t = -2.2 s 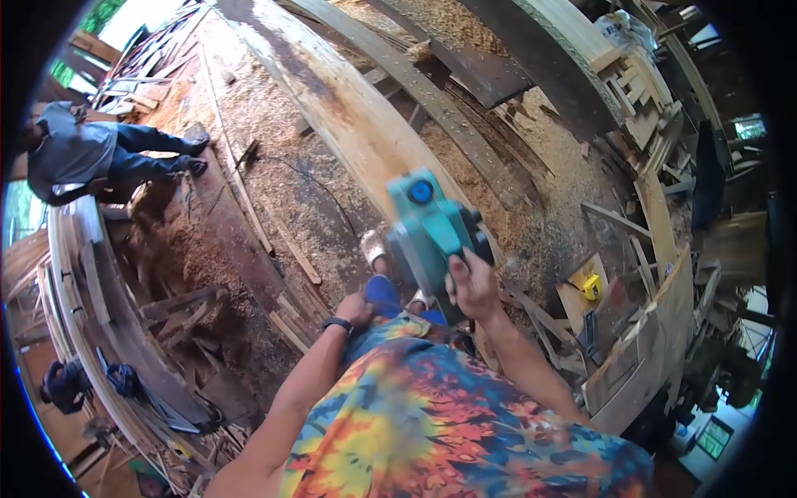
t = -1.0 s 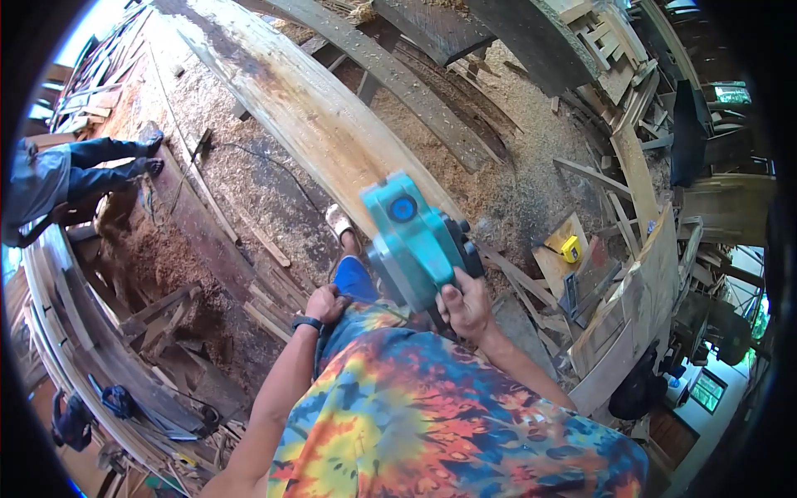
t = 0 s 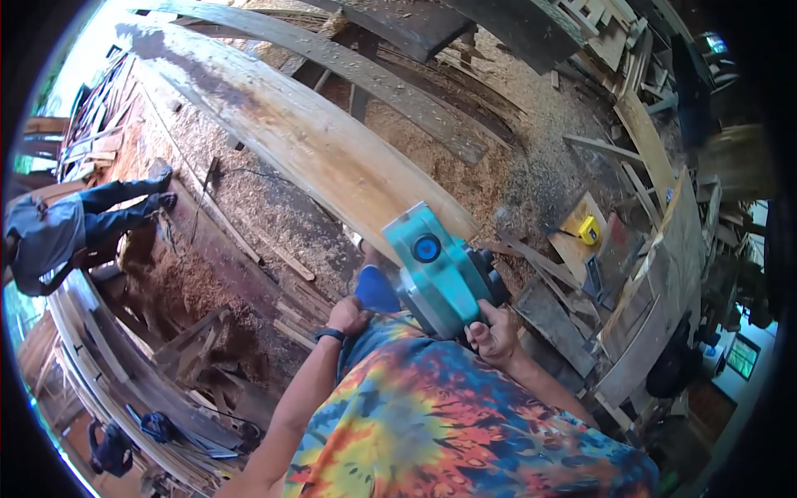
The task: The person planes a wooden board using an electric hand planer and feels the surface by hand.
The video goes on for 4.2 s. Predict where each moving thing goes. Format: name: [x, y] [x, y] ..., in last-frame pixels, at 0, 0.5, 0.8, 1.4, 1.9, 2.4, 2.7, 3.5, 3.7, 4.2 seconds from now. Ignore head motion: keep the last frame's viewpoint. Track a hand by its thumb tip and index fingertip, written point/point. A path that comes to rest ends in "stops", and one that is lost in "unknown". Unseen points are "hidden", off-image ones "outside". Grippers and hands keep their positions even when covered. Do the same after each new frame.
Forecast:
teal electric hand planer: [443, 276] [316, 144] [319, 137] [433, 255] [300, 130] [456, 273] [453, 264] [304, 145] [382, 199] [476, 251]
black power cord: [346, 262] [345, 264] [344, 265] [353, 252] [361, 239] [416, 318] [406, 303] [377, 254] [374, 299] [435, 312]
left hand: [369, 309]/[361, 309] [341, 295]/[336, 301] [339, 295]/[340, 305] [373, 304]/[363, 301] [351, 300]/[341, 308] [379, 312]/[371, 309] [387, 315]/[374, 310] [338, 300]/[330, 309] [350, 308]/[347, 315] [409, 320]/[398, 318]
right hand: [471, 324]/[464, 314] [303, 134]/[325, 150] [299, 123]/[318, 140] [466, 299]/[462, 297] [285, 91]/[300, 120] [497, 306]/[484, 305] [495, 304]/[481, 299] [286, 107]/[306, 134] [393, 183]/[403, 204] [523, 280]/[513, 280]

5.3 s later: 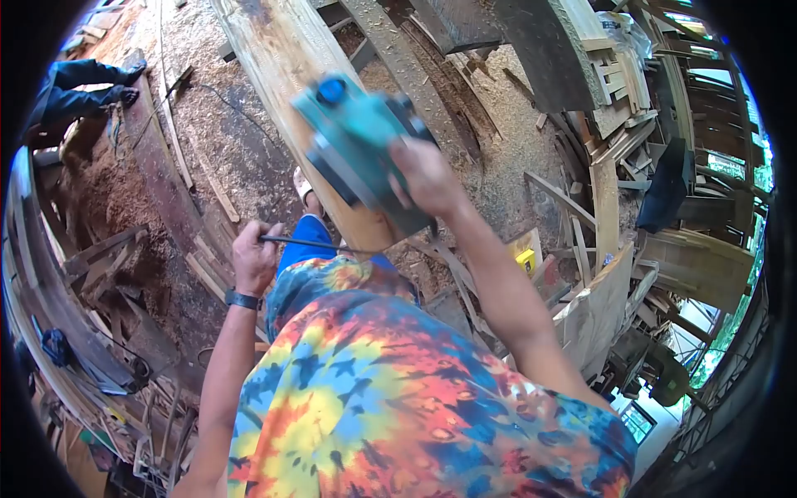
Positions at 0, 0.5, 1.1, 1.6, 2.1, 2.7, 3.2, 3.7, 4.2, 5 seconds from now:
teal electric hand planer: [365, 147] [427, 233] [290, 46] [353, 133] [407, 223] [273, 99] [407, 257] [371, 223] [276, 95] [442, 241]
black power cord: [326, 247] [373, 278] [357, 184] [345, 231] [397, 289] [340, 208] [396, 308] [384, 287] [359, 201] [382, 297]
left hand: [282, 228]/[272, 237] [342, 260]/[325, 257] [292, 206]/[279, 218] [287, 237]/[280, 252] [353, 292]/[343, 295] [310, 274]/[302, 287] [347, 313]/[341, 313] [331, 296]/[323, 297] [312, 265]/[301, 275] [361, 296]/[358, 288]
right hand: [394, 142]/[391, 168] [471, 273]/[455, 275] [292, 7]/[303, 42] [382, 109]/[377, 140] [453, 249]/[449, 250] [254, 48]/[281, 77] [448, 289]/[447, 283] [403, 252]/[406, 243] [268, 58]/[294, 86] [486, 278]/[474, 274]

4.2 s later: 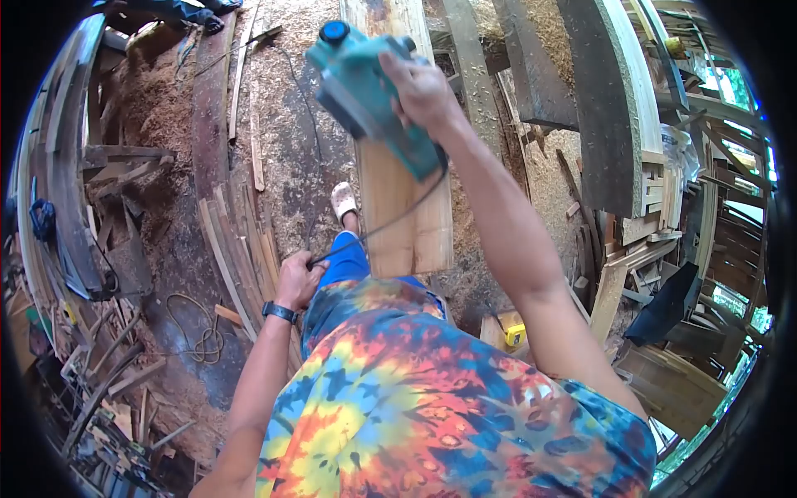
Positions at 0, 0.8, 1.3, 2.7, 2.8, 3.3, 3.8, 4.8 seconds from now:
teal electric hand planer: [371, 93] [457, 288] [444, 191] [452, 221] [441, 189] [379, 28] [424, 236] [380, 76]
black power cord: [392, 222] [379, 318] [411, 281] [407, 290] [418, 289] [398, 167] [377, 308] [400, 214]
left hand: [325, 262]/[311, 268] [361, 309]/[360, 301] [362, 245]/[347, 247] [380, 255]/[359, 208] [377, 256]/[358, 210] [373, 250]/[357, 213] [337, 283]/[331, 286] [335, 235]/[328, 238]
right hand: [382, 57]/[389, 93] [485, 335]/[472, 328] [470, 210]/[462, 220] [488, 259]/[470, 265] [479, 215]/[465, 227] outside/[391, 13] [454, 264]/[448, 278] [392, 36]/[402, 80]

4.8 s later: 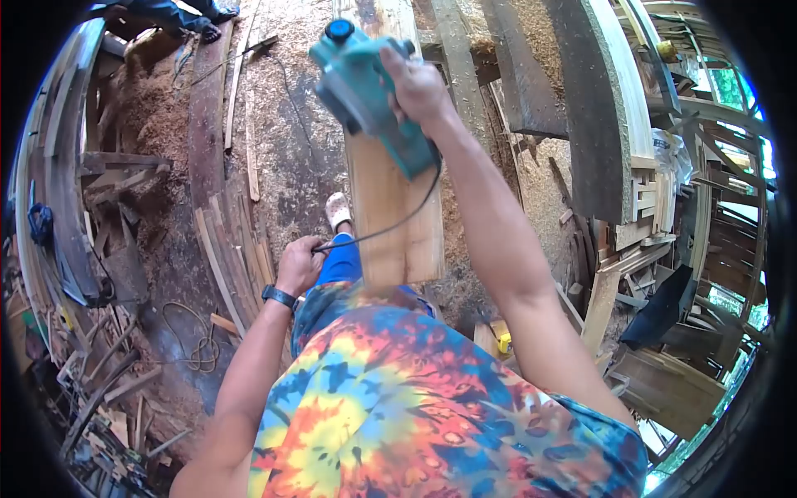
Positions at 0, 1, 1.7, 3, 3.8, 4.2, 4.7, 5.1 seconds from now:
teal electric hand planer: [371, 91] [414, 311] [399, 252] [416, 11] [437, 20] [430, 24] stops
black power cord: [392, 225] [355, 338] [367, 321] [367, 178] [363, 194] [360, 205] stops
left hand: [328, 246]/[322, 249] [329, 329]/[330, 322] [330, 304]/[320, 304] [323, 273]/[314, 261] [322, 297]/[310, 288] [325, 307]/[313, 297] [330, 311]/[316, 300] [332, 313]/[318, 300]
right hand: [383, 51]/[393, 94] [431, 361]/[429, 346] [409, 294]/[411, 283] [407, 41]/[419, 25] [408, 77]/[419, 63] [410, 74]/[420, 65] [408, 69]/[416, 62] [407, 68]/[417, 61]

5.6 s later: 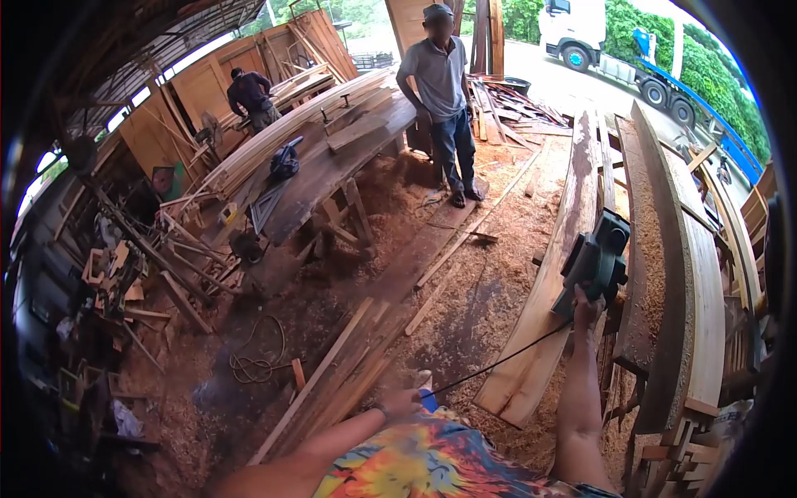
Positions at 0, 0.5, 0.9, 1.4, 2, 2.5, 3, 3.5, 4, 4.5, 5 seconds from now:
teal electric hand planer: [595, 264] [600, 271] [603, 277] [617, 297] [609, 284] [612, 294] [612, 295] [613, 306] [614, 305] [613, 307] [615, 298]
black power cord: [501, 362] [492, 354] [480, 338] [491, 339] [502, 340] [505, 326] [556, 273] [548, 294] [550, 285] [559, 285] [552, 282]
left hand: [421, 407]/[417, 398] [404, 377]/[403, 373] [394, 341]/[394, 337] [396, 337]/[399, 335] [421, 299]/[414, 295] [457, 271]/[449, 270] [543, 243]/[541, 243] [558, 244]/[579, 253] [609, 179]/[613, 171] [584, 230]/[598, 240] [564, 250]/[581, 263]
right hand: [577, 284]/[584, 283] [587, 287]/[592, 286] [598, 285]/[602, 285] [604, 308]/[610, 304] [610, 278]/[612, 286] [613, 291]/[619, 300] [613, 296]/[617, 305] [611, 305]/[612, 316] [612, 303]/[613, 313] [611, 304]/[608, 315] [610, 297]/[614, 317]

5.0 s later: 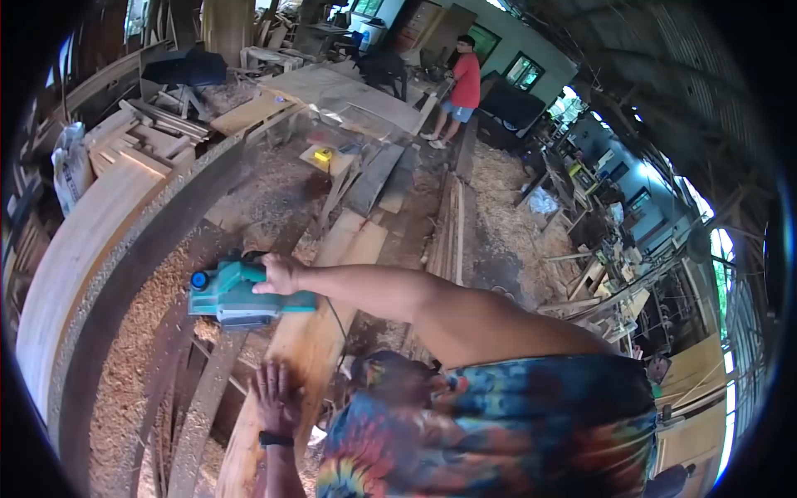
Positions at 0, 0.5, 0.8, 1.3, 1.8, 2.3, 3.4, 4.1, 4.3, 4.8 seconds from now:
left hand: [299, 391]/[277, 366] [299, 386]/[267, 369] [298, 382]/[265, 370] [277, 405]/[283, 411] [286, 372]/[274, 406] [306, 356]/[289, 387] unknown
right hand: [256, 291]/[256, 268] [255, 292]/[256, 273] [255, 293]/[256, 274] [267, 297]/[253, 293] [255, 299]/[245, 289] [253, 298]/[236, 285] [260, 298]/[243, 289] stops

